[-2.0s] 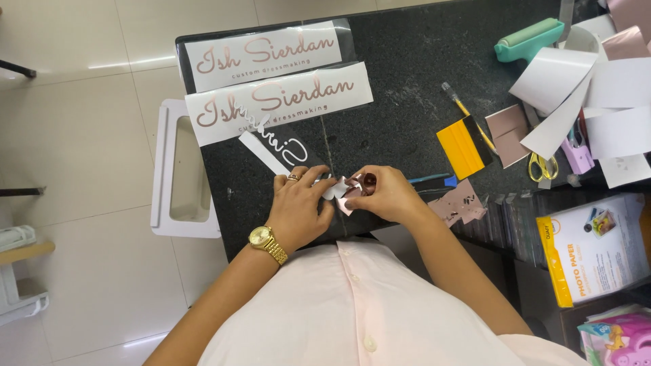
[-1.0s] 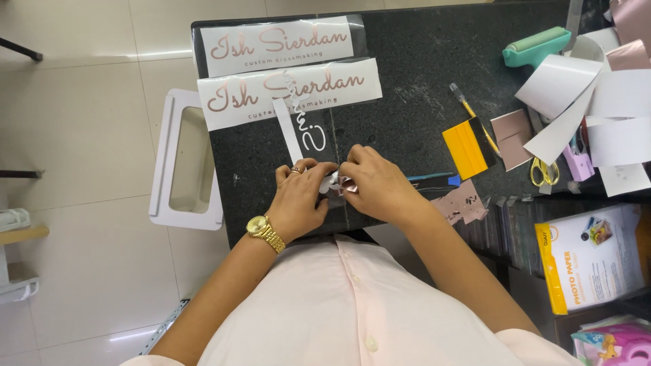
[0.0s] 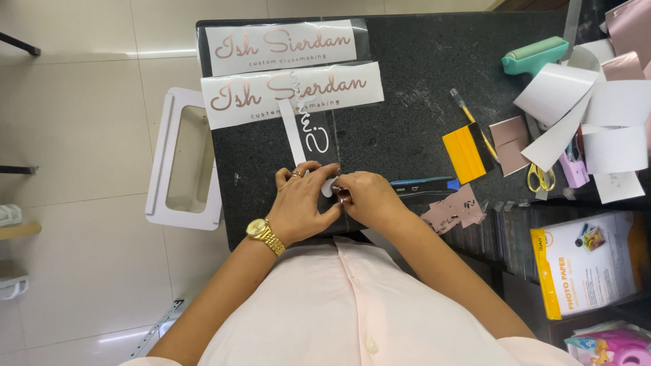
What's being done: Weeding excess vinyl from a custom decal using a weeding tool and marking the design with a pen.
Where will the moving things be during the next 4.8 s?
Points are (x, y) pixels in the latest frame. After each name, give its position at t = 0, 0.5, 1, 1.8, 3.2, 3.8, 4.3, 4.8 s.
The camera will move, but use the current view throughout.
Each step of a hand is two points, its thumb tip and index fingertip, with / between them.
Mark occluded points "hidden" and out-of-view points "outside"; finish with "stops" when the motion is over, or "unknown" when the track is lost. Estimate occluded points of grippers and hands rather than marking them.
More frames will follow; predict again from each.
clear decal sheet with white mirrored lettering: (313, 151) (312, 153) (310, 154) (310, 155) (306, 161) (282, 198) (307, 165) (316, 164)
crumpled rose-gold vinyl scrap: (339, 189) (338, 189) (331, 190) (328, 180) (514, 175) (532, 202) (532, 195) (522, 143)
blue and black utility knife: (407, 186) (407, 186) (407, 186) (407, 186) (407, 186) (407, 186) (407, 186) (452, 165)
left hand: (338, 208)/(339, 167) (335, 199)/(336, 169) (331, 201)/(334, 164) (329, 200)/(331, 166) (344, 204)/(335, 198) (320, 186)/(333, 175) (354, 154)/(365, 149) (331, 152)/(342, 149)
right hand: (345, 197)/(344, 193) (345, 196)/(344, 187) (345, 194)/(339, 181) (335, 185)/(336, 180) (489, 198)/(495, 176) (460, 201)/(495, 184) (488, 189)/(489, 197) (411, 192)/(401, 172)

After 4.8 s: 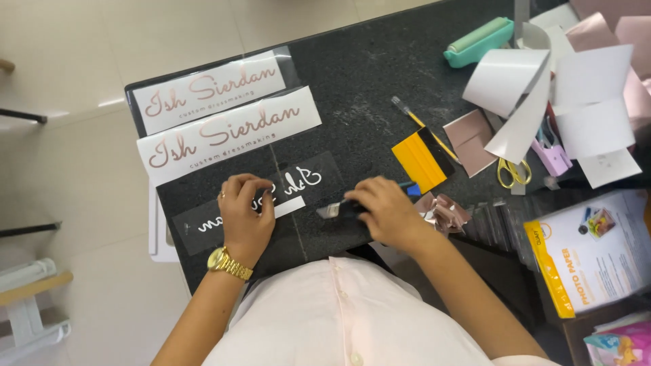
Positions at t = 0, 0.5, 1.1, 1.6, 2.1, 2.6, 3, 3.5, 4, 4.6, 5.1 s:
blue and black utility knife: (358, 202) (362, 117) (367, 119) stops
yellow weeding pen with clear cap: (425, 128) (425, 128) (425, 128) (425, 128) (425, 128) (425, 128) (431, 68) (378, 158) (361, 151) (355, 153) (352, 148)
left hand: (264, 193)/(271, 189) (311, 226)/(313, 206) (316, 258)/(319, 249) (260, 219)/(260, 217) (292, 212)/(295, 202) (311, 216)/(316, 208) (305, 213)/(314, 212) (305, 214)/(312, 207) (305, 218)/(313, 199) stops
right hand: (363, 214)/(347, 196) (352, 123)/(359, 108) (334, 172)/(330, 170) (336, 178)/(330, 175) (345, 171)/(342, 170) (372, 124)/(377, 113) (433, 82)/(437, 87) (393, 143)/(372, 155) (337, 166)/(338, 168) (330, 168)/(331, 170) (328, 166)/(330, 168)

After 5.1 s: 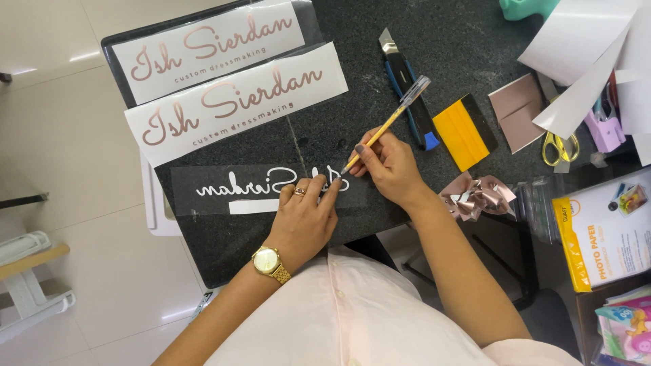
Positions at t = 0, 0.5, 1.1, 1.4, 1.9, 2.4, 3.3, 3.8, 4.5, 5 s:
clear decal sheet with white mirrored lettering: (269, 190) (269, 189) (269, 189) (269, 189) (270, 188) (270, 190) (268, 182) (271, 189) (278, 213) (278, 213)
yellow weeding pen with clear cap: (387, 125) (387, 126) (388, 129) (391, 127) (388, 126) (373, 117) (422, 189) (390, 213) (395, 228) (370, 245)
left hand: (330, 206)/(340, 182) (329, 205)/(339, 182) (330, 206)/(339, 182) (330, 206)/(339, 183) (330, 207)/(340, 183) (330, 207)/(339, 182) (335, 194)/(338, 187) stops
right hand: (358, 146)/(359, 148) (359, 147)/(360, 148) (359, 148)/(359, 151) (360, 147)/(361, 150) (359, 146)/(360, 148) (350, 140)/(352, 142) (378, 170)/(392, 170) (357, 182)/(362, 178) (363, 197)/(366, 195) (348, 203)/(348, 208)

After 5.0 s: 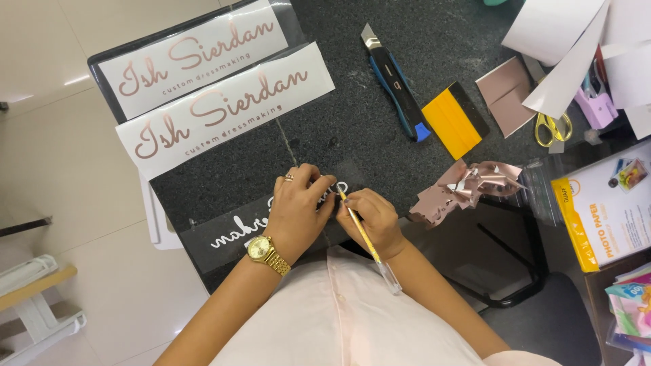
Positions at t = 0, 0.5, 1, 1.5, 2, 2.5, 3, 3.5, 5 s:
yellow weeding pen with clear cap: (368, 240) (362, 242) (364, 241) (365, 241) (385, 225) (374, 231) (377, 231) (390, 224) (386, 230)
left hand: (331, 194)/(333, 182) (331, 196)/(335, 183) (330, 195)/(335, 180) (330, 194)/(333, 175) (326, 201)/(326, 177) (325, 201)/(322, 180) (326, 201)/(321, 182) (305, 191)/(311, 181) (314, 209)/(328, 183)
right hand: (342, 200)/(343, 205) (341, 200)/(343, 206) (340, 200)/(343, 207) (339, 200)/(344, 207) (345, 201)/(349, 197) (336, 206)/(339, 203) (341, 205)/(344, 203) (354, 193)/(351, 189) (352, 201)/(348, 196)

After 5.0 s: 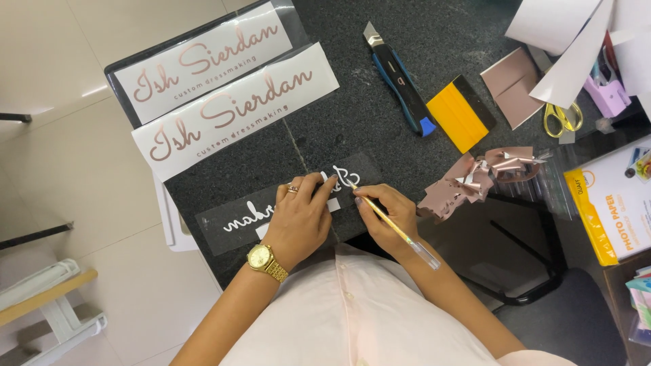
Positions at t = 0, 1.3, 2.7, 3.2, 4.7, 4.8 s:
yellow weeding pen with clear cap: (394, 225) (401, 207) (392, 217) stops
left hand: (322, 206)/(335, 180) (325, 191)/(333, 185) stops
right hand: (359, 196)/(355, 192) (367, 183)/(364, 173) (351, 194)/(353, 194) stops

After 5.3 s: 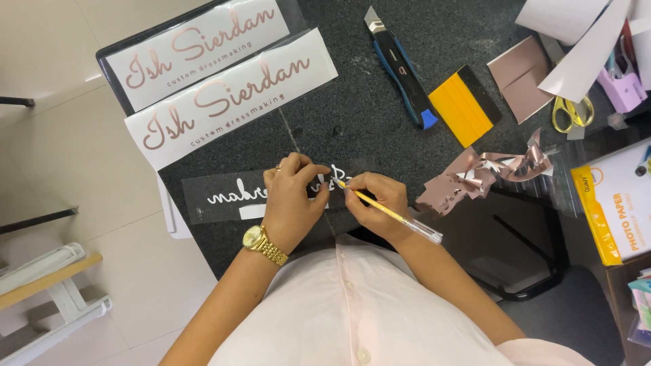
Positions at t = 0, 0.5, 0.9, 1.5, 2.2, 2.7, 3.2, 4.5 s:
clear decal sheet with white mirrored lettering: (276, 190) (277, 190) (276, 190) (281, 193) (271, 173) (268, 170) (268, 169) (271, 164)
yellow weeding pen with clear cap: (389, 210) (389, 212) (406, 193) (398, 202) (389, 195) (389, 181) (379, 198) (364, 216)
left hand: (322, 185)/(328, 174) (322, 185)/(326, 174) (322, 185)/(325, 174) (324, 185)/(332, 174) (323, 179)/(312, 155) (322, 180)/(295, 155) (322, 179)/(296, 152) (323, 178)/(311, 155)
right hand: (347, 187)/(347, 189) (346, 188)/(346, 189) (356, 181)/(356, 178) (370, 184)/(368, 171) (362, 181)/(357, 163) (343, 171)/(348, 165) (331, 176)/(341, 184) (330, 180)/(335, 188)

